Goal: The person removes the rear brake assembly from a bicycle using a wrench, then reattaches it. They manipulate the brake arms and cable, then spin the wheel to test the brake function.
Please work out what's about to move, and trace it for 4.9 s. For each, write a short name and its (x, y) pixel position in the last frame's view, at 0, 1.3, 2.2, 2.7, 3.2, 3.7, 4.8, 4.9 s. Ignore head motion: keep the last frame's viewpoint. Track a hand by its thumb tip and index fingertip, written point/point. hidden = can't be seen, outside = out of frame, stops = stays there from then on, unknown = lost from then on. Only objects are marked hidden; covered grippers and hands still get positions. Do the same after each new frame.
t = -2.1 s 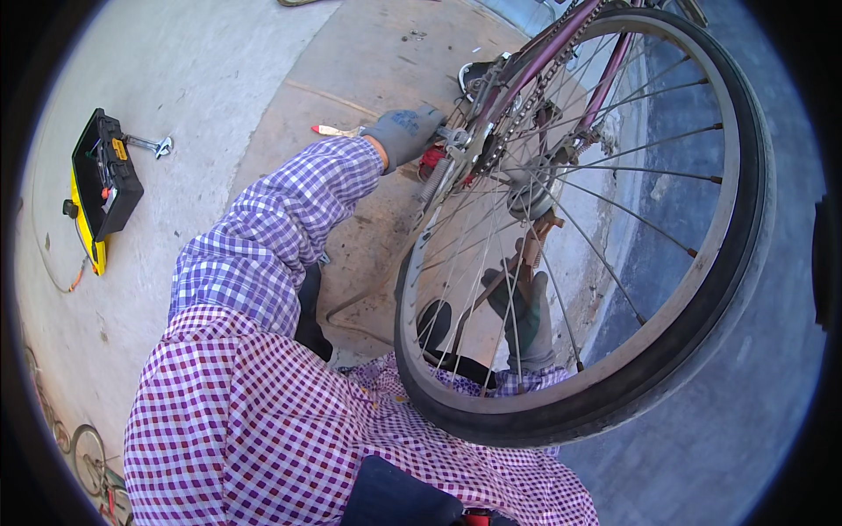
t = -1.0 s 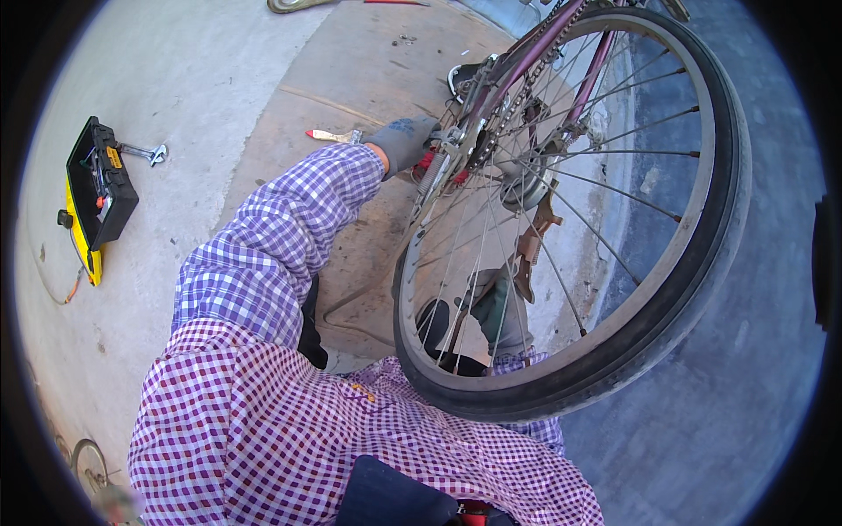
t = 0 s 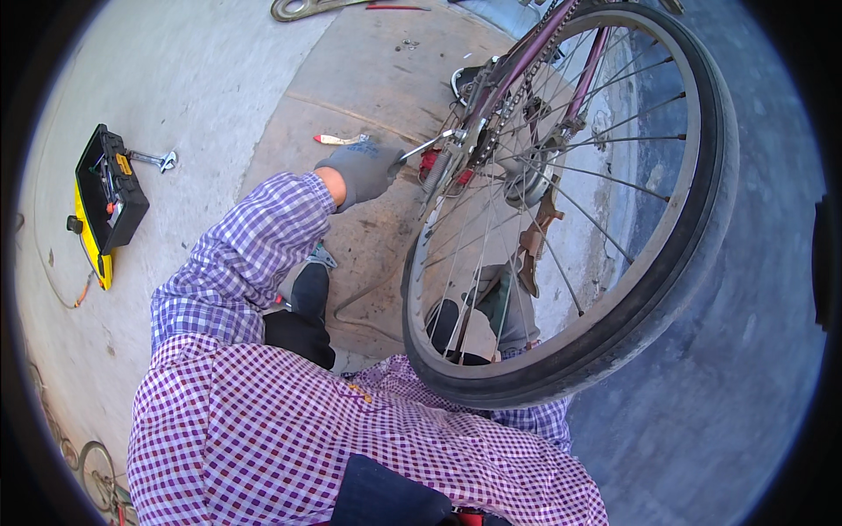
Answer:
left hand: (393, 170)/(393, 166) (416, 169)/(408, 169) (423, 160)/(418, 152) (416, 166)/(415, 162) (412, 152)/(413, 140) (411, 154)/(417, 145) (475, 145)/(464, 133) (484, 164)/(477, 151)
right hand: (503, 267)/(484, 274) (522, 253)/(492, 268) (518, 261)/(491, 265) (518, 261)/(492, 266) (517, 257)/(490, 264) (513, 263)/(487, 268) (520, 309)/(487, 313) (523, 315)/(489, 319)

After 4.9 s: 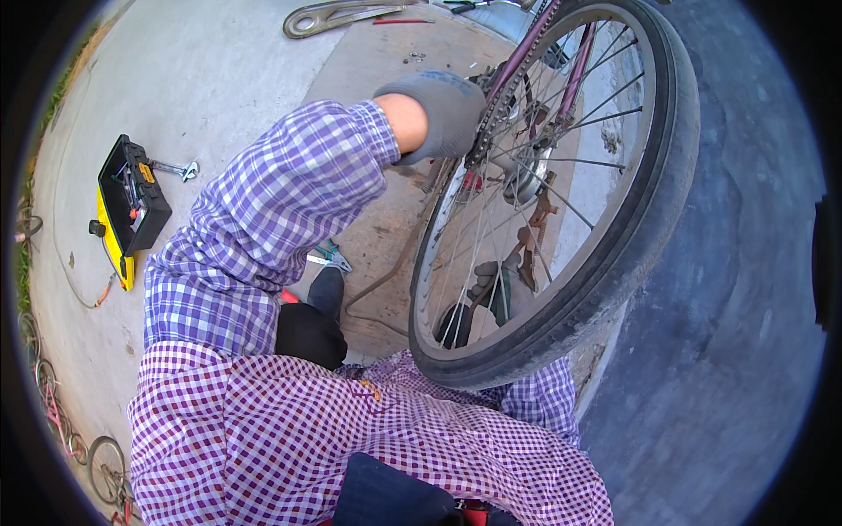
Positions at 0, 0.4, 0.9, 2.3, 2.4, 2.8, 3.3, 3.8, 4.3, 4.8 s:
large silver open-end wrench: hidden (472, 90) (438, 122) (420, 121) (421, 123) (418, 126) (414, 130) (411, 120) stops
small metal axle nut: hidden (460, 122) (451, 126) (447, 128) (446, 127) (437, 128) (442, 129) (439, 126) stops
left hand: (458, 127)/(455, 121) (497, 55)/(481, 54) (438, 106)/(434, 121) (397, 125)/(407, 113) (401, 130)/(409, 119) (402, 149)/(405, 128) (394, 137)/(400, 124) (389, 123)/(401, 104) (386, 125)/(399, 113) (391, 127)/(400, 120)
right hand: (511, 263)/(484, 270) (510, 235)/(485, 243) (508, 233)/(483, 244) (499, 235)/(479, 244) (495, 234)/(475, 243) (490, 235)/(470, 245) (494, 233)/(473, 244) (494, 228)/(466, 244) (494, 233)/(470, 247) (490, 228)/(474, 238)

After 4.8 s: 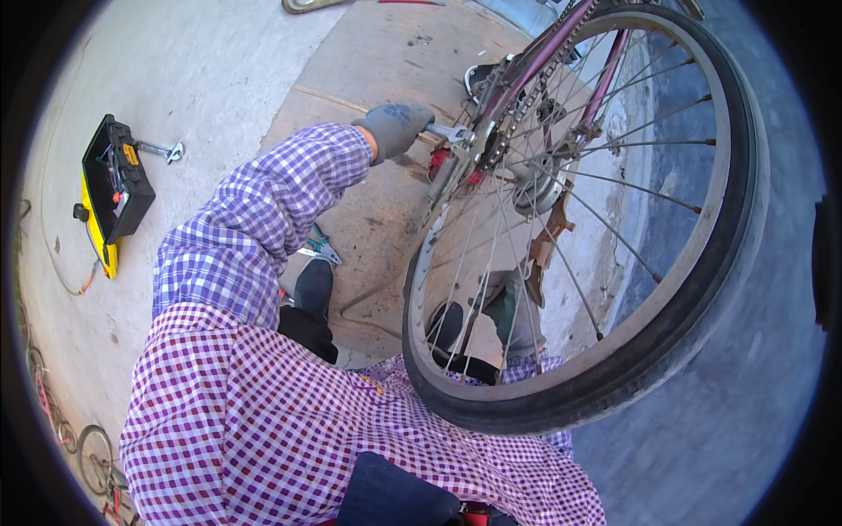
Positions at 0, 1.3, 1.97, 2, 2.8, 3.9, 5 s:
large silver open-end wrench: (435, 129) (454, 117) (471, 115) (477, 113) (442, 147) (530, 121) (452, 158)
small metal axle nut: (463, 135) (483, 141) (453, 137) (461, 140) (476, 144) hidden (495, 147)
left hand: (411, 131)/(423, 124) (424, 96)/(444, 89) (478, 74)/(487, 81) (487, 74)/(494, 81) (419, 159)/(421, 151) (546, 132)/(557, 125) (439, 174)/(435, 158)
right hand: (513, 272)/(491, 277) (537, 278)/(498, 290) (506, 263)/(474, 271) (519, 267)/(480, 274) (520, 286)/(496, 295) (524, 276)/(499, 289) (532, 276)/(502, 287)

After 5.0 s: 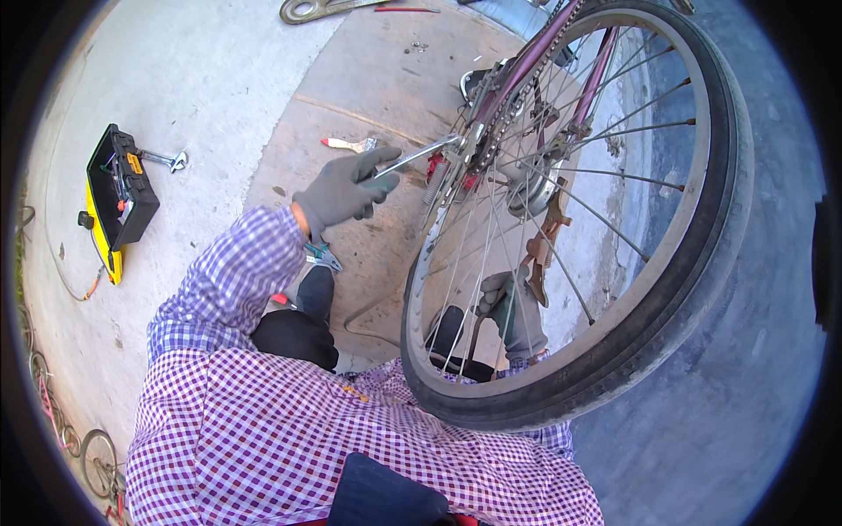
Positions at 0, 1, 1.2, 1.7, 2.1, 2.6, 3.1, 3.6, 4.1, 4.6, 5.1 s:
large silver open-end wrench: (413, 156) (425, 124) (411, 148) (438, 152) (452, 93) (440, 106) (430, 160) (461, 99) (428, 137) (446, 142) (421, 131)
small metal axle nut: (458, 139) (446, 135) (446, 135) (447, 135) (447, 135) (447, 134) (453, 140) (451, 139) (449, 137) (469, 138) (438, 136)
left hand: (398, 175)/(399, 159) (434, 97)/(428, 119) (402, 139)/(401, 168) (447, 174)/(457, 141) (495, 50)/(494, 37) (454, 70)/(447, 87) (409, 175)/(409, 188) (471, 112)/(474, 94) (422, 124)/(420, 138) (436, 156)/(444, 131) (432, 106)/(428, 119)

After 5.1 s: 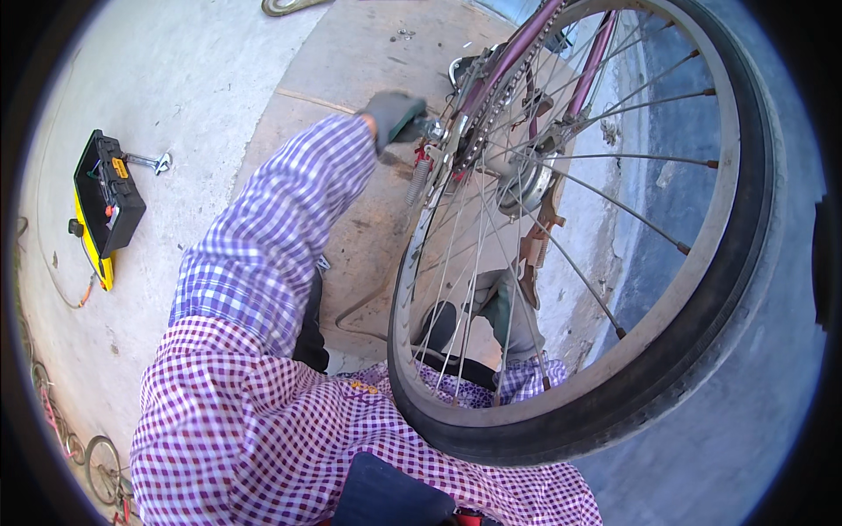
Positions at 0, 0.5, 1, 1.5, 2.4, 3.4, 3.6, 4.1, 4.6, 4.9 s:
large silver open-end wrench: (421, 126) (401, 136) (426, 116) (399, 140) (385, 138) (343, 230) stops
small metal axle nut: (435, 130) (462, 135) (437, 131) (456, 129) (432, 146) (452, 141) (457, 140) stops
left hand: (430, 101)/(425, 113) (422, 140)/(427, 124) (434, 79)/(428, 87) (401, 155)/(408, 139) (386, 95)/(391, 96) (420, 149)/(427, 143) (454, 137)/(455, 131) (460, 126)/(452, 129) (462, 123)/(455, 125) (460, 121)/(457, 123)
right hand: (509, 272)/(481, 281) (521, 269)/(493, 278) (513, 268)/(483, 276) (518, 266)/(491, 276) (517, 266)/(480, 280) (528, 265)/(493, 277) (524, 255)/(491, 271) stops

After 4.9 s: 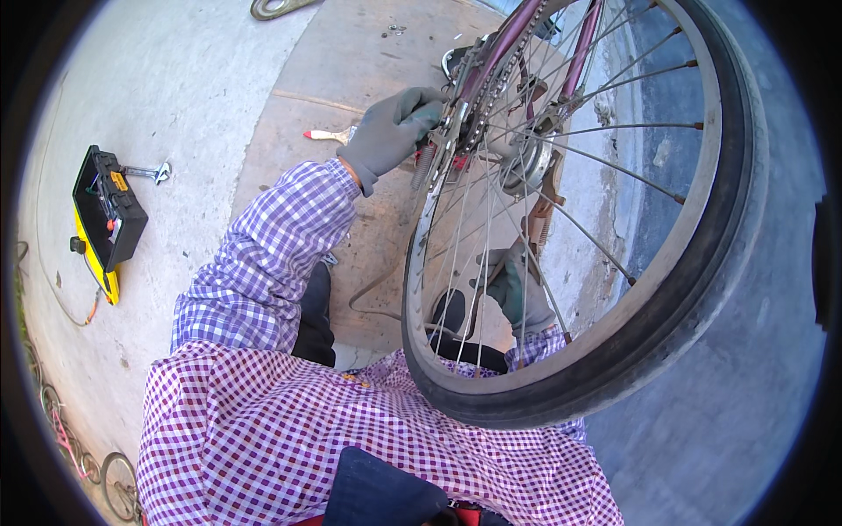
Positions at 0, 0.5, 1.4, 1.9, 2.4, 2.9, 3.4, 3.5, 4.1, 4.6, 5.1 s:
small metal axle nut: (439, 118) (442, 118) (433, 112) (443, 113) (435, 120) (463, 126) (502, 135) (506, 142) (508, 155) hidden hidden
left hand: (440, 104)/(439, 107) (444, 107)/(436, 116) (435, 104)/(436, 108) (437, 106)/(437, 109) (434, 101)/(430, 112) (478, 83)/(478, 91) (546, 126)/(552, 125) (544, 134)/(551, 130) (545, 159)/(558, 147) (558, 309)/(577, 292) (521, 311)/(543, 279)
right hand: (521, 244)/(489, 257) (519, 245)/(488, 257) (516, 247)/(485, 260) (515, 250)/(484, 261) (513, 249)/(482, 261) (534, 235)/(515, 240) (533, 240)/(524, 242) (532, 242)/(526, 242) (540, 260)/(537, 263) (576, 287)/(542, 298) (529, 294)/(505, 294)

